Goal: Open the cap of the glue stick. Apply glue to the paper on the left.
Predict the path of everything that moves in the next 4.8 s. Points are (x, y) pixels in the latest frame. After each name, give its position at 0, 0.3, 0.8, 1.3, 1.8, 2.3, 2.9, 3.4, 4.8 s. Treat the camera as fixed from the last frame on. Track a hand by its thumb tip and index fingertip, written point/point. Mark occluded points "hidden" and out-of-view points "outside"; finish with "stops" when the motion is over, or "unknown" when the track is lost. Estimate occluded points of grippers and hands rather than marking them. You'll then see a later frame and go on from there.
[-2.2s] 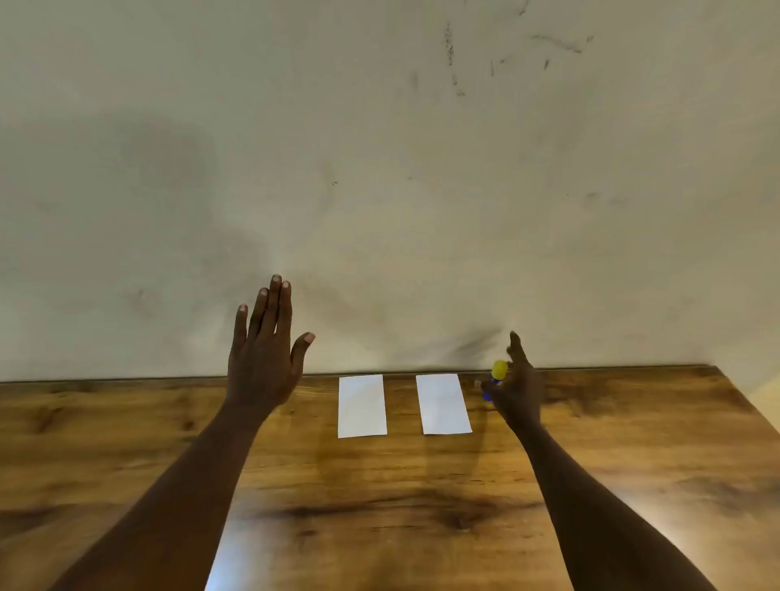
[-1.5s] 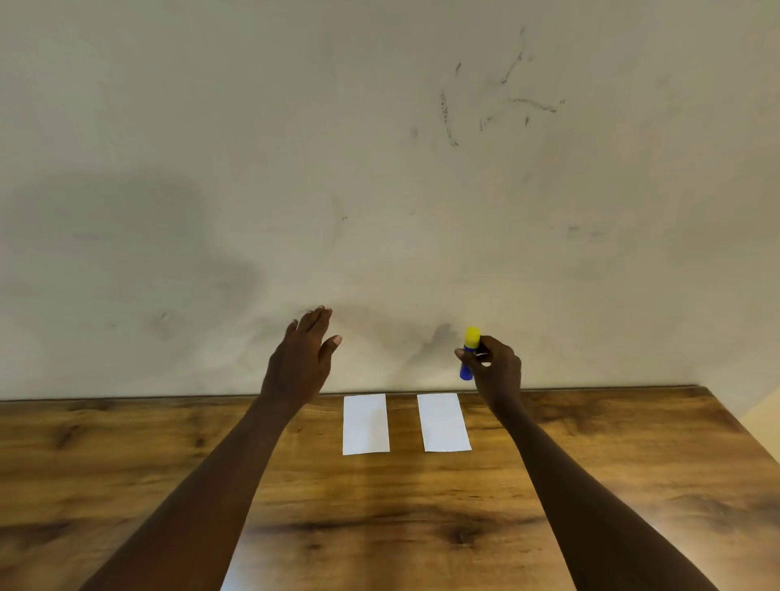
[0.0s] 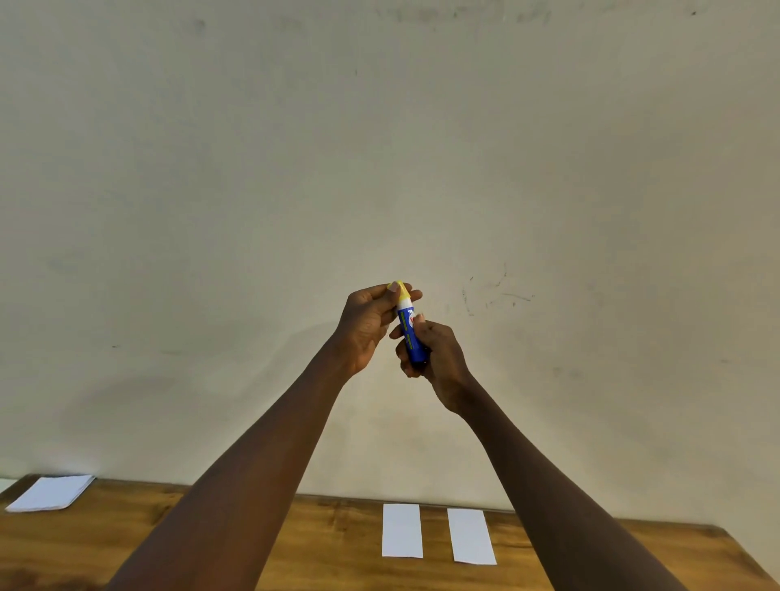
blue glue stick: (412, 331) (416, 329) (412, 321) (404, 302) (409, 295) (408, 291) (399, 287) stops
yellow glue cap: (402, 294) (382, 293) (373, 300) (365, 286) (371, 280) (374, 273) (362, 274) stops
left hand: (396, 285)/(412, 288) (377, 287)/(394, 290) (408, 304)/(391, 302) (400, 287)/(386, 288) (402, 281)/(391, 286) (404, 273)/(396, 277) (393, 272)/(389, 274) (394, 276)/(389, 278) (396, 279)/(394, 281)
right hand: (416, 314)/(391, 339) (418, 314)/(396, 336) (415, 307)/(399, 323) (408, 319)/(404, 309) (402, 302)/(426, 289) (411, 306)/(417, 278) (398, 300)/(422, 288) (407, 295)/(415, 288) (398, 309)/(398, 294)

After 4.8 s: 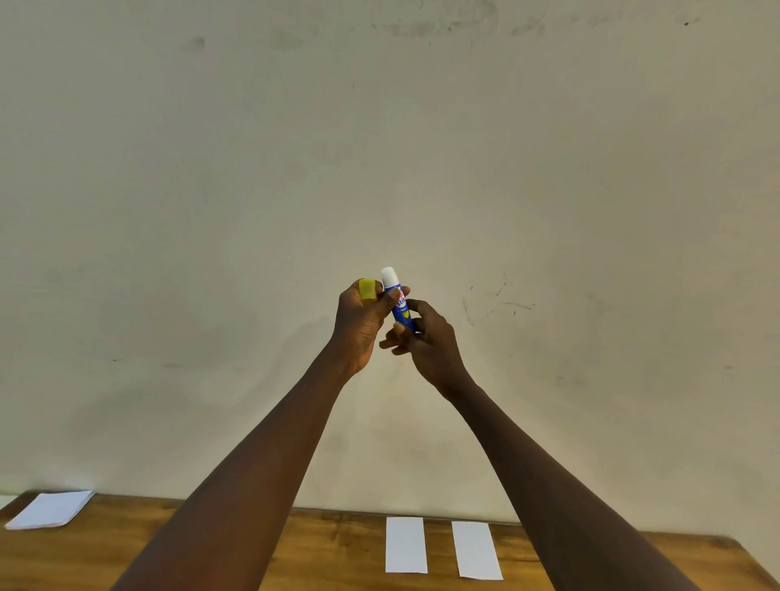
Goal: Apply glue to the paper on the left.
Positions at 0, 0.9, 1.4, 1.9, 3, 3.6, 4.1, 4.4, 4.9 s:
blue glue stick: (399, 302) (403, 301) (399, 303) (404, 301) (401, 293) (407, 289) (408, 291) (411, 297) (415, 344)
yellow glue cap: (367, 289) (369, 288) (363, 289) (370, 285) (370, 282) (372, 276) (372, 277) (374, 286) (373, 340)
left hand: (395, 291)/(393, 293) (399, 288)/(384, 297) (394, 288)/(382, 295) (400, 285)/(389, 290) (401, 283)/(386, 289) (404, 277)/(393, 280) (407, 279)/(386, 285) (412, 292)/(385, 297) (407, 350)/(389, 348)
right hand: (398, 321)/(397, 306) (400, 323)/(417, 306) (391, 318)/(421, 285) (394, 318)/(427, 296) (392, 322)/(432, 287) (400, 321)/(428, 280) (393, 310)/(430, 272) (394, 321)/(415, 286) (406, 370)/(407, 345)

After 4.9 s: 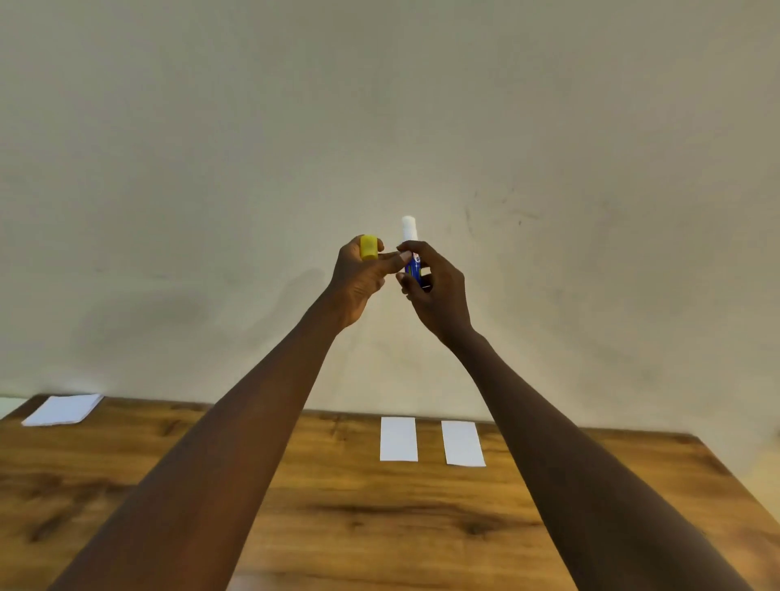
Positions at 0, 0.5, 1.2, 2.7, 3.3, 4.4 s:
blue glue stick: (413, 252) (412, 378) (402, 423) (406, 456) (397, 460) (427, 449)
yellow glue cap: (368, 246) (366, 376) (374, 429) (377, 491) stops
small white paper sheet: (399, 439) (399, 439) (399, 439) (397, 487) (398, 489) (402, 483)
left hand: (404, 259)/(385, 255) (387, 387)/(375, 385) (379, 442)/(371, 420) (394, 494)/(373, 477) stops
right hand: (403, 280)/(404, 254) (404, 393)/(404, 379) (410, 442)/(398, 417) (396, 455)/(400, 455) (387, 461)/(388, 460) (414, 449)/(421, 451)

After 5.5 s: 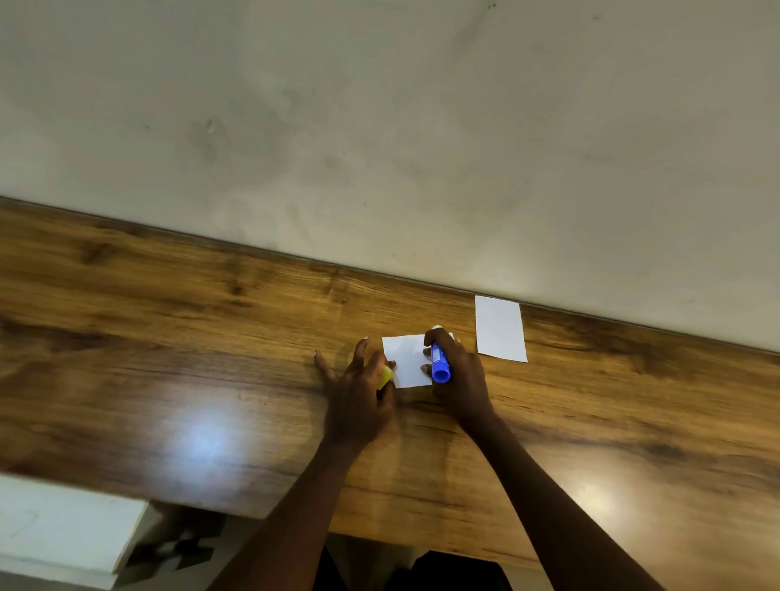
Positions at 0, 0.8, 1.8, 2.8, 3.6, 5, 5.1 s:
blue glue stick: (439, 357) (422, 336) (451, 327) (424, 365) (433, 362) (422, 330) (418, 330)
small white paper sheet: (417, 361) (415, 367) (422, 361) (416, 355) (419, 374) (425, 385) (424, 385)
left hand: (387, 381)/(379, 354) (388, 378)/(379, 358) (388, 378)/(377, 355) (390, 379)/(384, 351) (397, 381)/(385, 355) (399, 384)/(391, 365) (400, 383)/(392, 364)
right hand: (420, 372)/(423, 345) (404, 335)/(406, 336) (432, 328)/(443, 327) (405, 377)/(413, 341) (427, 390)/(413, 354) (409, 332)/(409, 343) (404, 333)/(404, 342)

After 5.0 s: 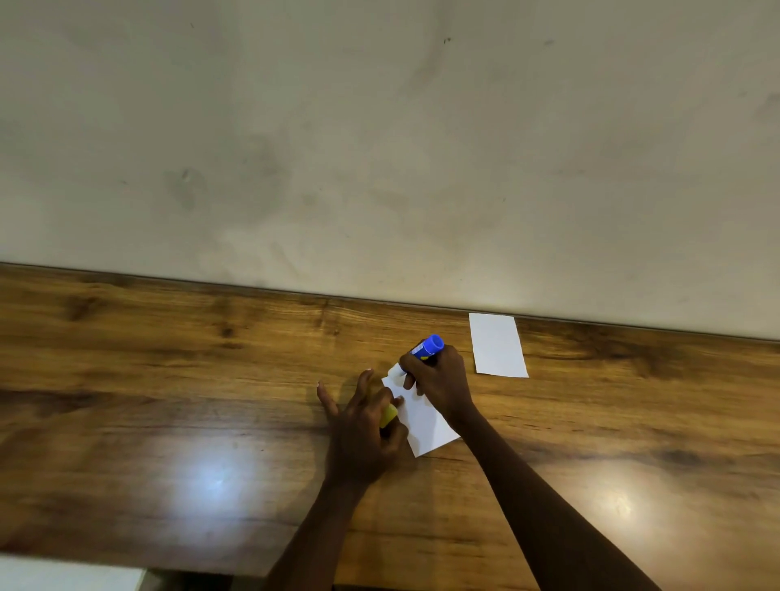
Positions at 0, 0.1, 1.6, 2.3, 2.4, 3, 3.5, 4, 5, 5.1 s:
blue glue stick: (417, 356) (414, 356) (472, 347) (434, 379) (432, 381) (453, 350) (416, 374) (445, 370) (476, 359) (486, 354)
small white paper sheet: (425, 413) (425, 413) (425, 409) (422, 394) (419, 398) (425, 391) (421, 396) (423, 393) stops
right hand: (404, 359)/(405, 371) (399, 361)/(400, 370) (451, 347)/(457, 339) (436, 408)/(413, 370) (440, 407)/(410, 372) (434, 342)/(435, 333) (401, 371)/(406, 372) (431, 367)/(437, 366) (465, 354)/(470, 348) (471, 351)/(479, 338)

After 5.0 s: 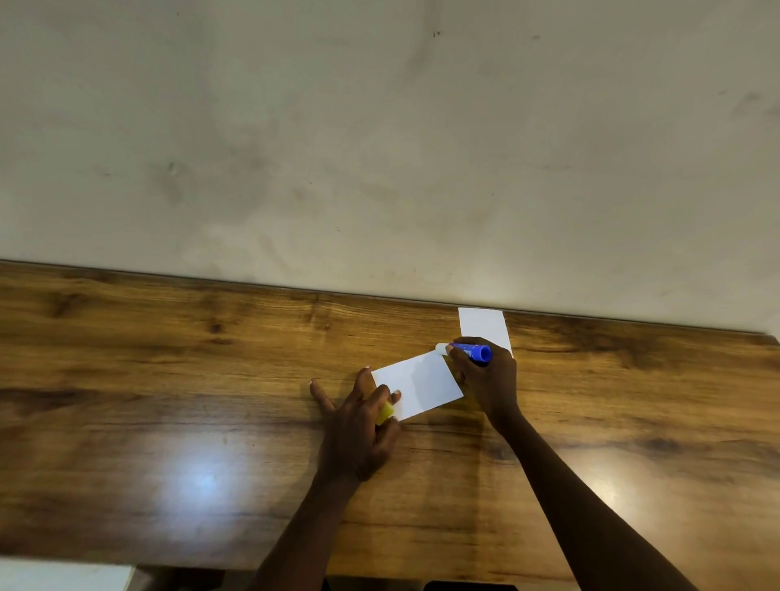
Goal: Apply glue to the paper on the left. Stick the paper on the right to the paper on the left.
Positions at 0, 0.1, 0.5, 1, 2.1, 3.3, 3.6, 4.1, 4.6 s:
blue glue stick: (466, 352) (476, 346) (434, 373) (426, 406) (599, 358) (607, 363) stops
yellow glue cap: (385, 413) (385, 412) (386, 413) (388, 407) (542, 356) (545, 371) (549, 371) (549, 371) hidden
small white paper sheet: (418, 385) (418, 385) (412, 385) (410, 390) (427, 401) stops
left hand: (395, 410)/(387, 382) (395, 410)/(388, 383) (395, 413)/(385, 393) (395, 405)/(390, 368) (567, 362)/(546, 345) (561, 376)/(544, 354) (540, 354)/(512, 325) (461, 334)/(445, 310) (450, 333)/(437, 313)
right hand: (454, 347)/(459, 341) (461, 344)/(468, 331) (413, 389)/(421, 355) (411, 423)/(416, 383) (588, 364)/(604, 347) (587, 376)/(609, 350) (614, 395)/(640, 367) (478, 336)/(512, 320) (493, 323)/(504, 318)

